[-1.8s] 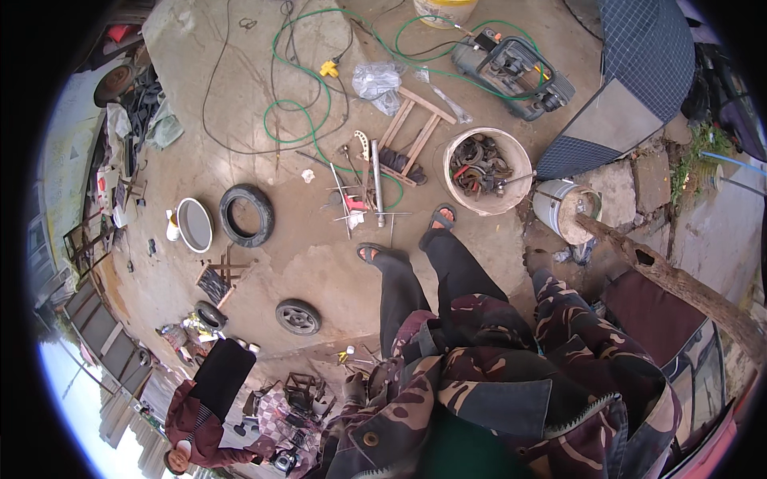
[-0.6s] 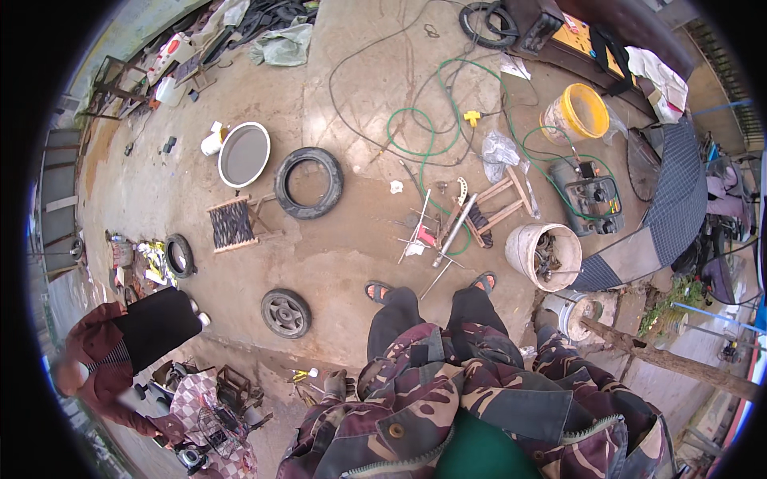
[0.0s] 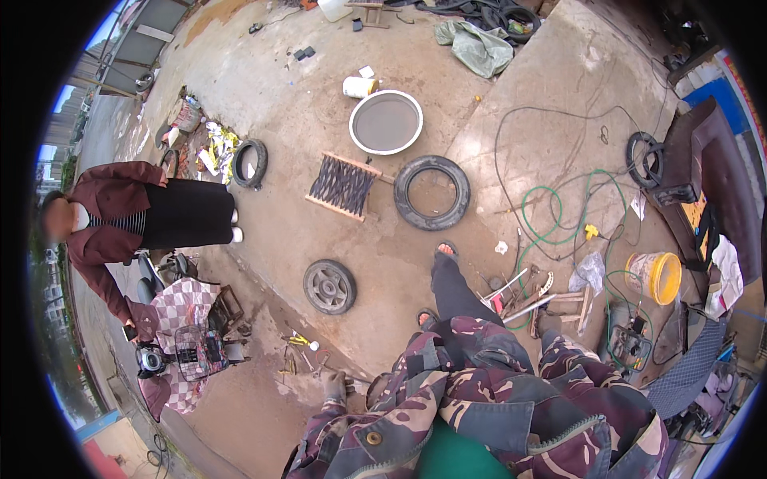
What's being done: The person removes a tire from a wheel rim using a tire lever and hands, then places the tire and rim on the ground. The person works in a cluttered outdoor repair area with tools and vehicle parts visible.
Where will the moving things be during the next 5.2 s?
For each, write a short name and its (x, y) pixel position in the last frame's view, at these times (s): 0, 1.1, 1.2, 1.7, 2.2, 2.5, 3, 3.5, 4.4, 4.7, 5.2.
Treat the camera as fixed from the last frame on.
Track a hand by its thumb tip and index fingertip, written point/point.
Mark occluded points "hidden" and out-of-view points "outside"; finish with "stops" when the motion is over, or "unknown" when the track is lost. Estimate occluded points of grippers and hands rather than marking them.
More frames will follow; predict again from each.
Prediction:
left hand: (343, 371)/(346, 372) (266, 283)/(270, 285) (254, 273)/(259, 274) (236, 228)/(240, 231) (204, 163)/(207, 169) (207, 139)/(210, 144) (192, 81)/(194, 83) (192, 69)/(194, 73) (212, 29)/(213, 33) (217, 20)/(217, 24) (217, 14)/(216, 16)
right hand: (541, 309)/(537, 320) (467, 186)/(466, 193) (459, 172)/(458, 183) (378, 113)/(380, 122) (334, 56)/(338, 61) (332, 43)/(333, 50) (306, 39)/(308, 45) (285, 20)/(282, 24) (238, 44)/(231, 49) (202, 67)/(201, 69) (209, 66)/(205, 69)

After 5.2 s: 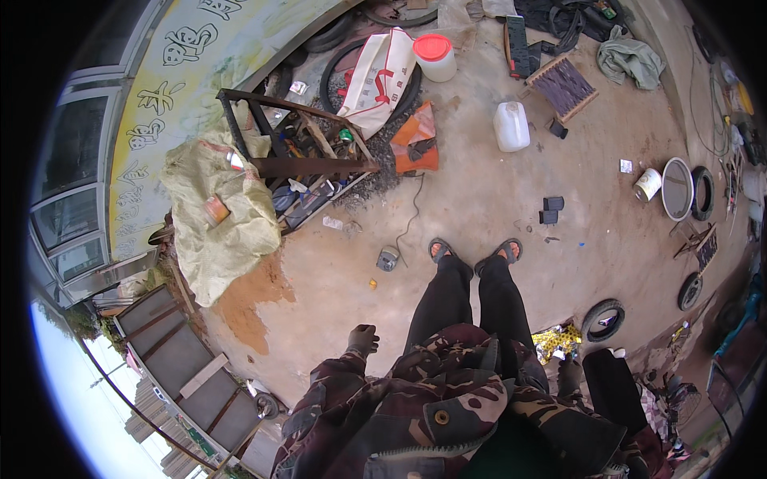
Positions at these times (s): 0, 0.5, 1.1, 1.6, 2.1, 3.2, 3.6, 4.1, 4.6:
left hand: (373, 327)/(374, 328) (384, 304)/(384, 305) (392, 213)/(390, 218) (484, 204)/(480, 205) (546, 185)/(539, 183) (618, 185)/(607, 182) (637, 157)/(628, 154) (662, 171)/(654, 167) (675, 198)/(667, 191)
right hand: (569, 352)/(561, 360) (569, 352)/(560, 356) (602, 370)/(597, 378) (595, 376)/(585, 376) (538, 370)/(536, 369) (624, 356)/(620, 355) (616, 341)/(610, 340) (693, 364)/(690, 375) (679, 360)/(674, 355)

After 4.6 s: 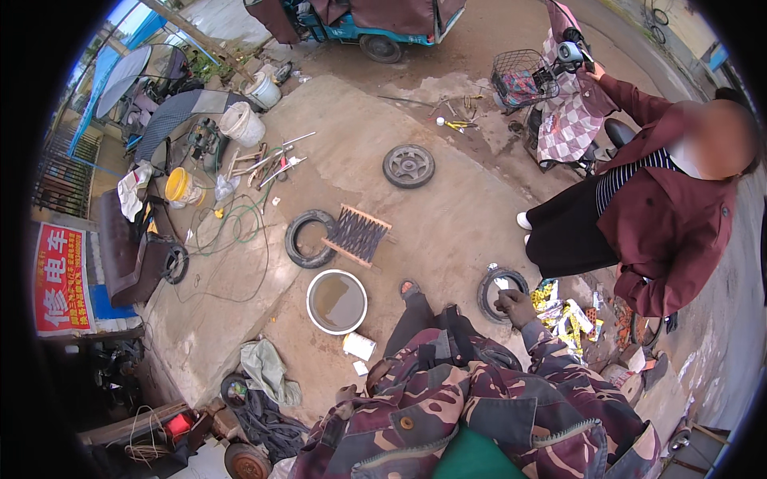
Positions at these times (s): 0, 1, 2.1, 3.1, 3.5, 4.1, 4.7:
scooter wheel with black tire and gray rim: (409, 165) (409, 165) (409, 165) (409, 165) (409, 165) (411, 167) (429, 159)
left hand: (356, 382)/(357, 385) (326, 290)/(328, 295) (277, 118)/(276, 121) (396, 84)/(395, 87) (399, 133)/(398, 137) (411, 152)/(408, 161) (421, 149)/(436, 154)
right hand: (500, 297)/(497, 295) (504, 222)/(504, 227) (416, 182)/(414, 182) (369, 146)/(367, 152) (387, 151)/(390, 159) (384, 156)/(403, 156) (420, 153)/(435, 158)

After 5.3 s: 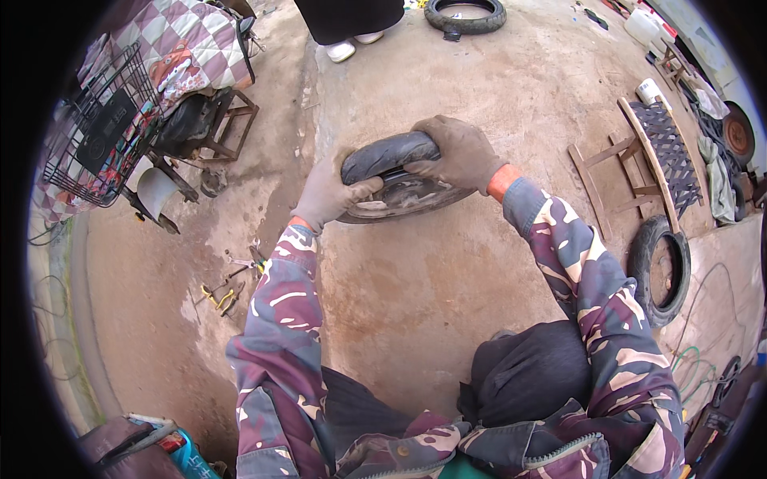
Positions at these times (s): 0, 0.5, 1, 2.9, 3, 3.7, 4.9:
scooter wheel with black tire and gray rim: (398, 180) (393, 204) (369, 237) (378, 227) (376, 227) (379, 227) (347, 247)
left hand: (378, 185)/(358, 155) (372, 228)/(346, 194) (368, 246)/(344, 204) (367, 234)/(339, 207) (365, 234)/(338, 206) (365, 229)/(336, 196) (335, 254)/(308, 221)
right hand: (413, 165)/(420, 131) (425, 206)/(422, 155) (381, 235)/(368, 185) (386, 222)/(386, 176) (385, 222)/(385, 176) (385, 220)/(379, 178) (374, 230)/(373, 192)

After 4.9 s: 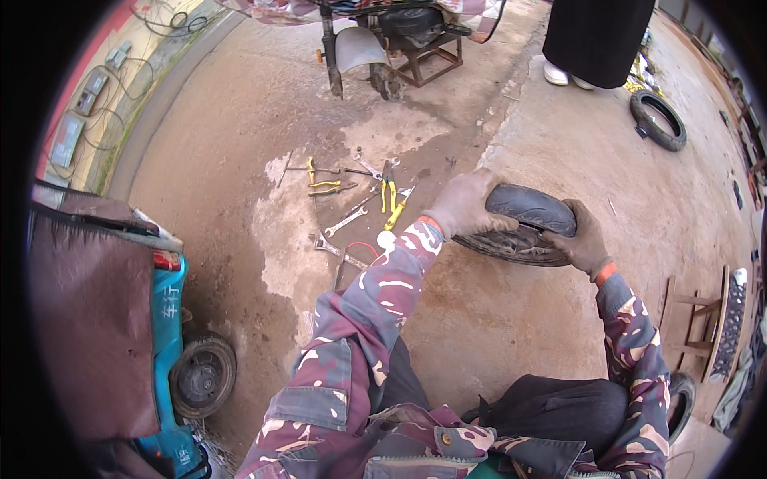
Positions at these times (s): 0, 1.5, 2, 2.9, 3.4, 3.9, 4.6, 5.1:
scooter wheel with black tire and gray rim: (520, 228) (341, 221) (339, 227) (336, 224) (330, 213) (328, 205) (336, 205) (338, 201)
yellow-handled screwdriver used as a tire lever: (312, 174) (312, 174) (312, 174) (312, 174) (292, 200) (324, 151) (341, 162) (373, 168)
left hand: (512, 225)/(503, 184) (353, 229)/(341, 203) (310, 218)/(310, 219) (326, 205)/(321, 205) (287, 218)/(294, 219) (303, 185)/(301, 185) (308, 186)/(306, 185) (336, 196)/(321, 177)
right hand: (545, 231)/(558, 204) (358, 227)/(345, 194) (367, 246)/(352, 217) (362, 239)/(349, 210) (342, 222)/(339, 193) (314, 162)/(320, 158) (353, 156)/(353, 147) (377, 172)/(384, 174)

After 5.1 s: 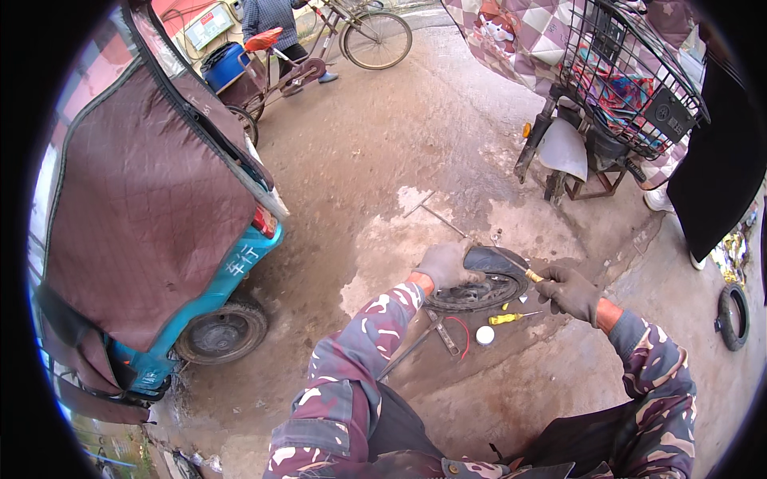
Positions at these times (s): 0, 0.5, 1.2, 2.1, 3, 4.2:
yellow-handled screwdriver used as a tire lever: (525, 271) (515, 274) (514, 263) (499, 265) (487, 273) (482, 290)
left hand: (480, 276)/(471, 247) (472, 265)/(460, 246) (473, 261)/(459, 246) (470, 254)/(453, 237) (462, 247)/(444, 232) (465, 255)/(451, 239)
right hand: (539, 285)/(538, 286) (529, 288)/(533, 283) (523, 270)/(531, 277) (498, 283)/(502, 286) (476, 292)/(484, 291) (472, 307)/(479, 308)

